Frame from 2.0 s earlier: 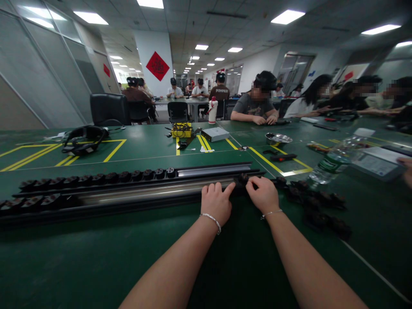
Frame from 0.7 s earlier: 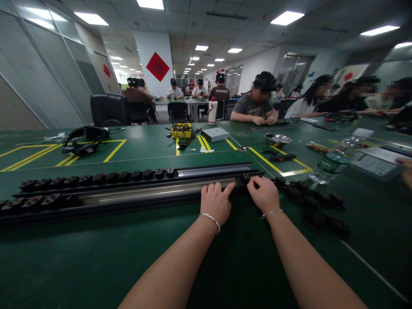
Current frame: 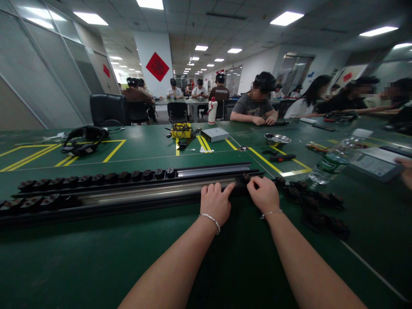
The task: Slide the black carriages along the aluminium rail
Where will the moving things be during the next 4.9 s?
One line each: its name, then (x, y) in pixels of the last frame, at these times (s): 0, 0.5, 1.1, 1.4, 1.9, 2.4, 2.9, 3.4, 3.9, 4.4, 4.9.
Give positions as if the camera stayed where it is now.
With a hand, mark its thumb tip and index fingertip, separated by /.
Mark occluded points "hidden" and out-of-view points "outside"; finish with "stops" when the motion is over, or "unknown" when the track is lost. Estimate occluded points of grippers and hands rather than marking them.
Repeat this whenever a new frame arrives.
black carriage: (244, 179) (245, 179) (246, 179) (246, 179) (247, 179) (248, 179) (249, 178) (250, 178) (252, 177) stops
right hand: (251, 182)/(250, 187) (253, 182)/(250, 185) (253, 182)/(250, 186) (253, 182)/(251, 186) (254, 182)/(252, 186) (255, 182)/(252, 186) (256, 182)/(253, 185) (256, 182)/(254, 185) (258, 182)/(256, 184) stops

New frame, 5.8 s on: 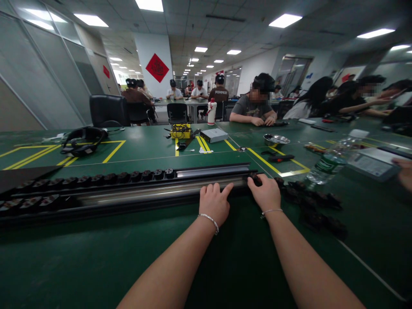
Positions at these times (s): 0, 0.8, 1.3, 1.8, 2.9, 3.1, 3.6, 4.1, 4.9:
right hand: (250, 179)/(254, 181) (253, 178)/(255, 180) (253, 179)/(256, 179) (253, 179)/(257, 179) (256, 178)/(259, 179) (256, 178)/(259, 179) (256, 178)/(260, 179) stops

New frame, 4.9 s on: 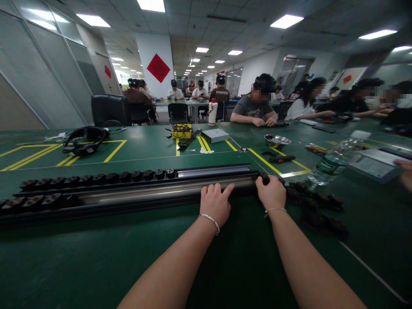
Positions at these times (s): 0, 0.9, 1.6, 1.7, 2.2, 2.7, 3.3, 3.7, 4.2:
right hand: (260, 178)/(264, 179) (261, 178)/(265, 178) (262, 178)/(267, 177) (262, 178)/(266, 177) (263, 178)/(267, 177) (263, 178)/(267, 177) (264, 177)/(267, 177) (264, 177)/(267, 177) (269, 178)/(270, 178)

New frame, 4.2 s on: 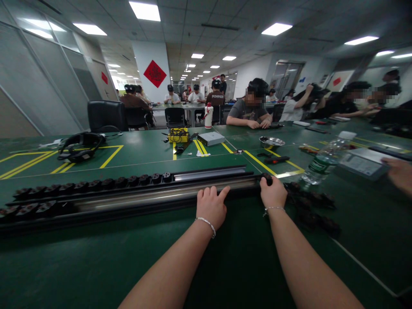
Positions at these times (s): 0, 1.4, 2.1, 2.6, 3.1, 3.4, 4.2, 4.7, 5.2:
right hand: (263, 179)/(265, 179) (265, 178)/(266, 180) (269, 179)/(271, 178) (275, 179)/(273, 178) (275, 183)/(274, 180) (275, 182)/(276, 181) (277, 180)/(278, 181) (280, 184)/(277, 181) (279, 189)/(274, 180)

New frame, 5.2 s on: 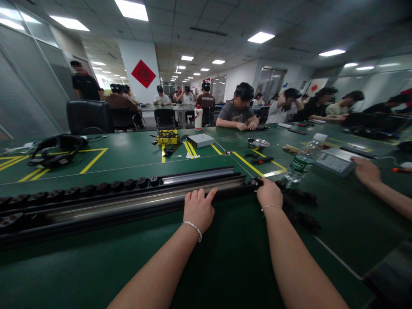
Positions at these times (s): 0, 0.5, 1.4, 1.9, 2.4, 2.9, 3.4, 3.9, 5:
black carriage: (33, 220) (33, 220) (6, 225) outside outside outside (0, 229) (3, 227) (7, 227)
left hand: (209, 205)/(216, 189) (210, 206)/(215, 190) (53, 215)/(27, 212) (48, 218)/(38, 214) (52, 219)/(40, 215) (52, 219)/(39, 214) (51, 219)/(42, 214) (51, 219)/(45, 214) (50, 219)/(51, 213)
right hand: (263, 188)/(259, 179) (259, 189)/(253, 181) (204, 190)/(202, 171) (157, 199)/(156, 189) stops

